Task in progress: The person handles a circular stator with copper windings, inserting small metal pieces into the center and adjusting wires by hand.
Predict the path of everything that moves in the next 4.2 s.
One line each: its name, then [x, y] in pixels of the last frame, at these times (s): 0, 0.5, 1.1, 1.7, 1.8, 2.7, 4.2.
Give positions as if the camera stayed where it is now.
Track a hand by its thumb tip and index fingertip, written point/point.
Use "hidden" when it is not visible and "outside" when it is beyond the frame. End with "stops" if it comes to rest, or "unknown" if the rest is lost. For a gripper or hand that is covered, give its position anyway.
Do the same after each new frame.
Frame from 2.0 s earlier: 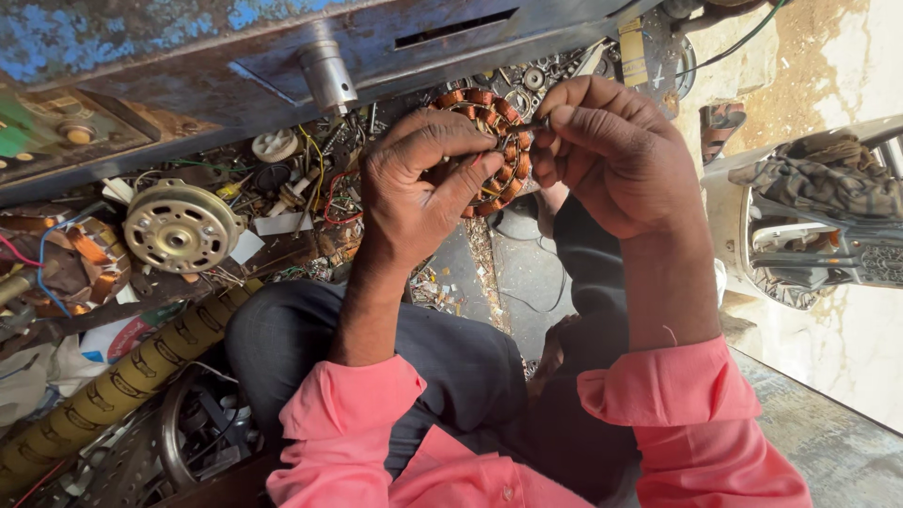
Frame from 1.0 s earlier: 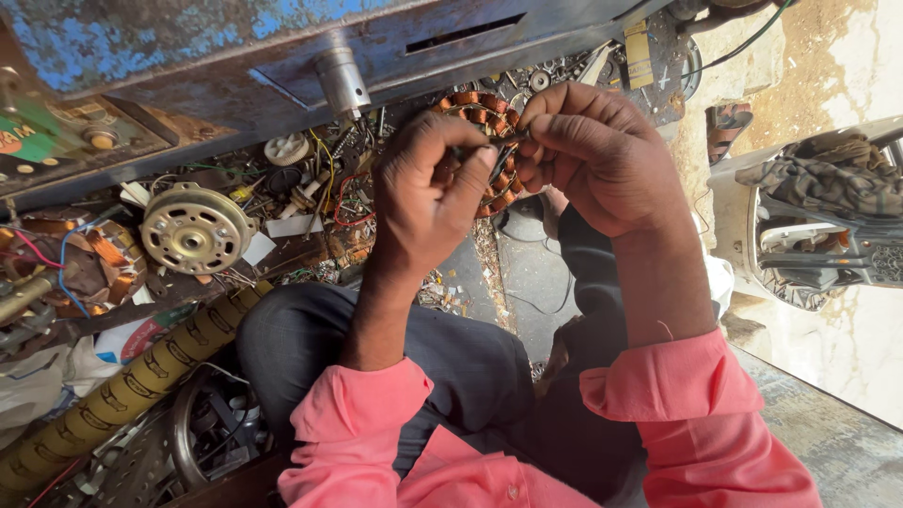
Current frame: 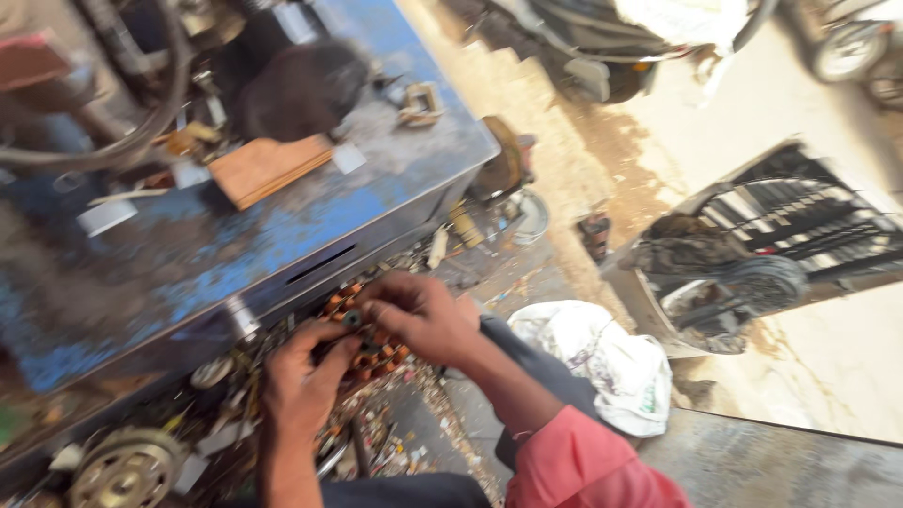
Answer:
left hand: [353, 341]/[354, 332] [356, 348]/[347, 334] [337, 347]/[326, 332] [353, 347]/[341, 327] [351, 338]/[340, 326] [351, 342]/[345, 346] [312, 329]/[309, 323]
right hand: [371, 310]/[362, 310] [365, 336]/[356, 316] [348, 342]/[345, 322] [379, 311]/[358, 292] [378, 335]/[358, 309] [373, 340]/[364, 316] [369, 332]/[370, 322]

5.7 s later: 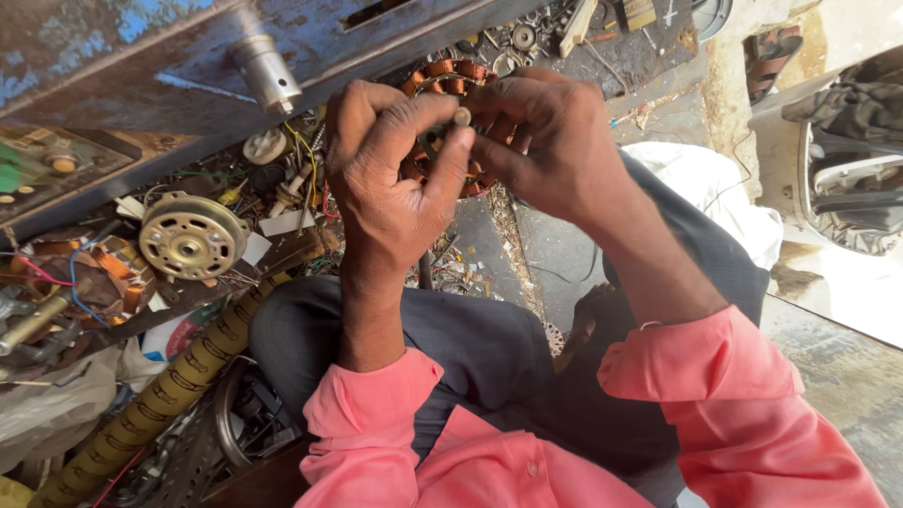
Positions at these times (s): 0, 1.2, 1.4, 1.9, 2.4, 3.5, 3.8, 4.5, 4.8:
beige plastic switch block: [578, 24] [578, 24] [578, 24] [578, 24] [578, 24] [596, 32] [608, 91] [509, 150] [518, 159]
small thin metal rod: hidden hidden hidden hidden [442, 147] [361, 135] hidden hidden hidden
left hand: [465, 129]/[451, 107] [466, 131]/[453, 114] [467, 138]/[443, 123] [470, 124]/[439, 123] [431, 130]/[415, 110] [335, 95]/[354, 94] [445, 179]/[420, 152] [504, 187]/[468, 150] [495, 181]/[467, 153]
right hand: [477, 141]/[473, 106] [457, 149]/[459, 120] [454, 157]/[452, 124] [451, 155]/[454, 128] [562, 110]/[555, 78] [591, 53]/[596, 19] [664, 112]/[623, 55] [532, 169]/[524, 106] [536, 193]/[529, 115]

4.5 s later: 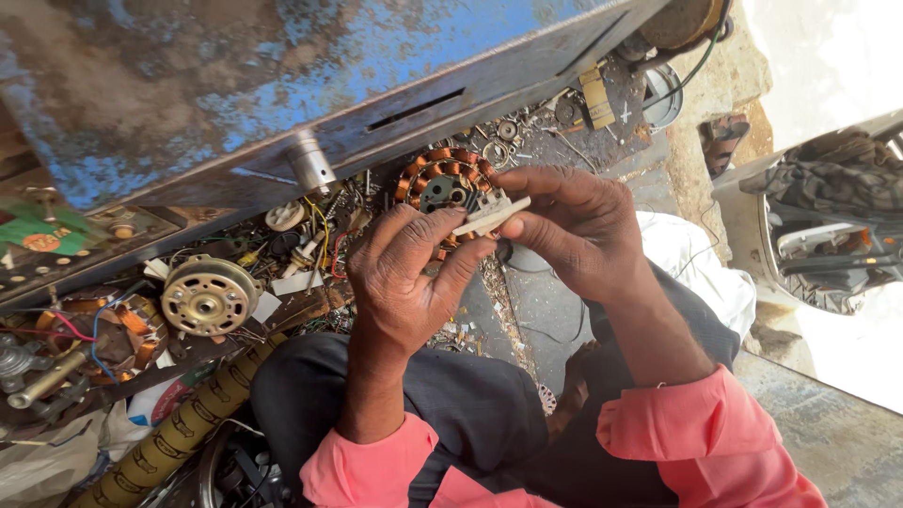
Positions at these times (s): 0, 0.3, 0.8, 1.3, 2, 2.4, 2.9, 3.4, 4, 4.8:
beige plastic switch block: [491, 214] [472, 230] [427, 239] [416, 244] [414, 242] [410, 243] [398, 249] [429, 250] [461, 221] [509, 216]
small thin metal rod: hidden hidden hidden hidden hidden hidden hidden [447, 211] [435, 213] [419, 216]
left hand: [487, 243]/[459, 213] [479, 238]/[458, 215] [460, 228]/[449, 214] [459, 236]/[451, 231] [455, 233]/[448, 230] [454, 231]/[451, 228] [453, 229]/[451, 223] [442, 226]/[439, 217] [440, 229]/[436, 224] [412, 220]/[418, 189]
right hand: [510, 230]/[502, 181] [513, 248]/[506, 188] [506, 237]/[481, 169] [499, 245]/[473, 179] [494, 244]/[470, 185] [493, 247]/[467, 189] [502, 240]/[484, 187] [540, 192]/[543, 173] [537, 164]/[536, 141] [552, 174]/[547, 132]

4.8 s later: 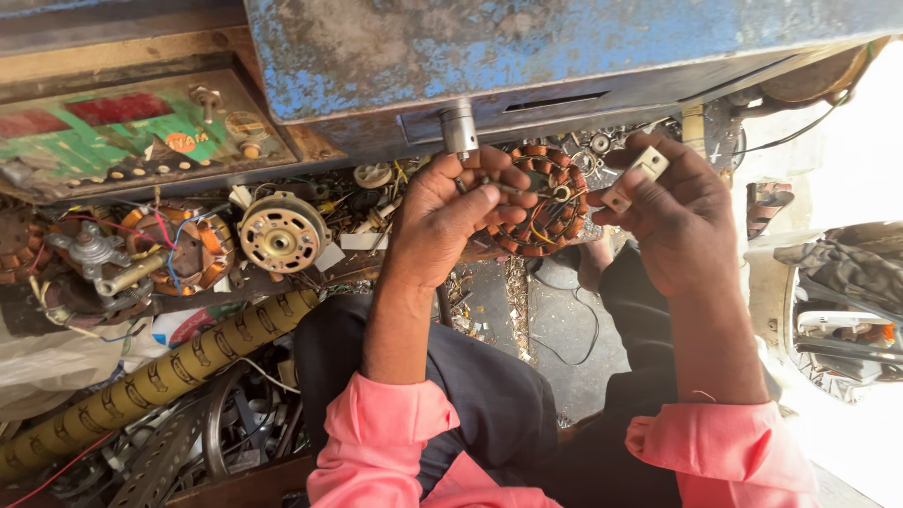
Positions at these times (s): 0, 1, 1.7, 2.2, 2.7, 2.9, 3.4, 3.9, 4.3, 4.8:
circular stator with copper windings: [536, 199] [536, 199] [536, 199] [536, 199] [536, 199] [536, 199] [536, 199] [542, 185] [579, 191] [642, 174]
small thin metal rod: [498, 188] hidden hidden [457, 165] hidden hidden hidden hidden hidden hidden
left hand: [490, 191]/[504, 162] [474, 162]/[481, 145] [470, 164]/[477, 145] [475, 169]/[489, 140] [625, 266]/[648, 226] [529, 211]/[548, 165] [460, 178]/[475, 161] [419, 168]/[416, 155] [449, 180]/[450, 163] [531, 176]/[458, 110]
right hand: [632, 176]/[634, 138] [675, 148]/[684, 118] [672, 156]/[693, 124] [614, 197]/[601, 193] [635, 202]/[596, 217] [698, 185]/[668, 193] [542, 215]/[581, 216] [516, 183]/[532, 160] [583, 185]/[605, 178] [661, 153]/[663, 162]

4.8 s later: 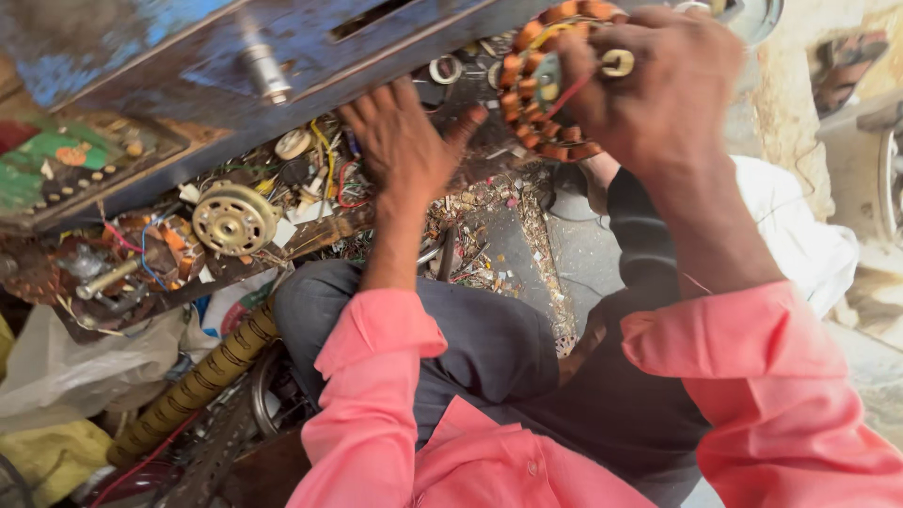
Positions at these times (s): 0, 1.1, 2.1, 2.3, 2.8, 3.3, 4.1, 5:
circular stator with copper windings: [571, 82] [573, 85] [570, 89] [569, 89] [563, 94] [566, 92] [547, 96] [526, 115]
left hand: [482, 114]/[389, 62] [445, 93]/[377, 48] [443, 94]/[365, 48] [444, 116]/[378, 54] [413, 70]/[323, 44] [437, 102]/[377, 52] [371, 115]/[367, 82] [451, 111]/[407, 83]
right hand: [585, 48]/[599, 58] [562, 57]/[581, 71] [543, 58]/[572, 73] [542, 61]/[569, 69] [517, 68]/[556, 76] [515, 71]/[556, 85] [509, 83]/[557, 101] [505, 114]/[542, 109]

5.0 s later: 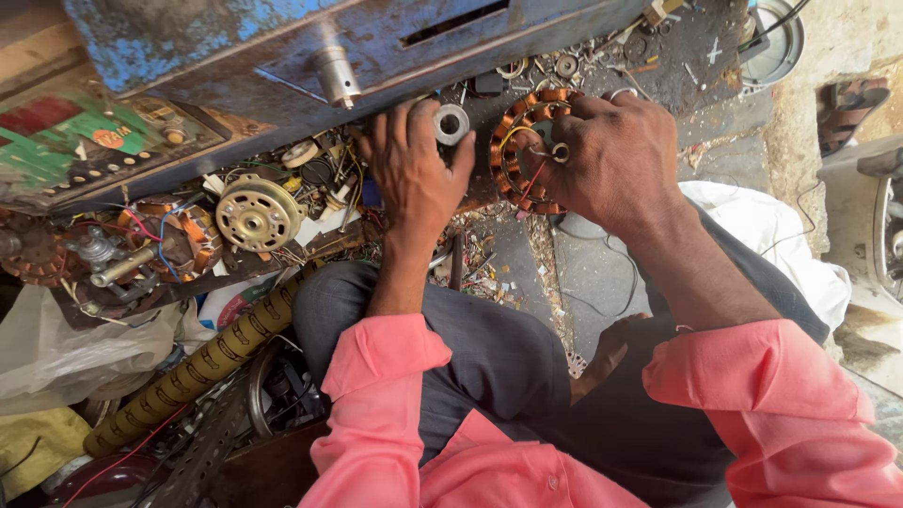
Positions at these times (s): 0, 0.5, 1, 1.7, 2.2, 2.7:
circular stator with copper windings: [547, 151] [546, 148] [555, 142] [576, 147] [591, 142] [589, 143]
thick steel ring bushing: [450, 124] [390, 129] [247, 166] hidden hidden hidden
blue slotted door with cylindrical knob: [409, 40] [404, 36] [400, 58] [549, 124] stops
left hand: [473, 134]/[435, 102] [395, 152]/[335, 72] [204, 185]/[222, 110] [371, 81]/[360, 48] [391, 137]/[386, 104] [450, 142]/[423, 92]
right hand: [526, 146]/[561, 145] [529, 139]/[564, 143] [544, 121]/[577, 128] [562, 142]/[582, 132] [573, 119]/[599, 130] [572, 128]/[596, 132]

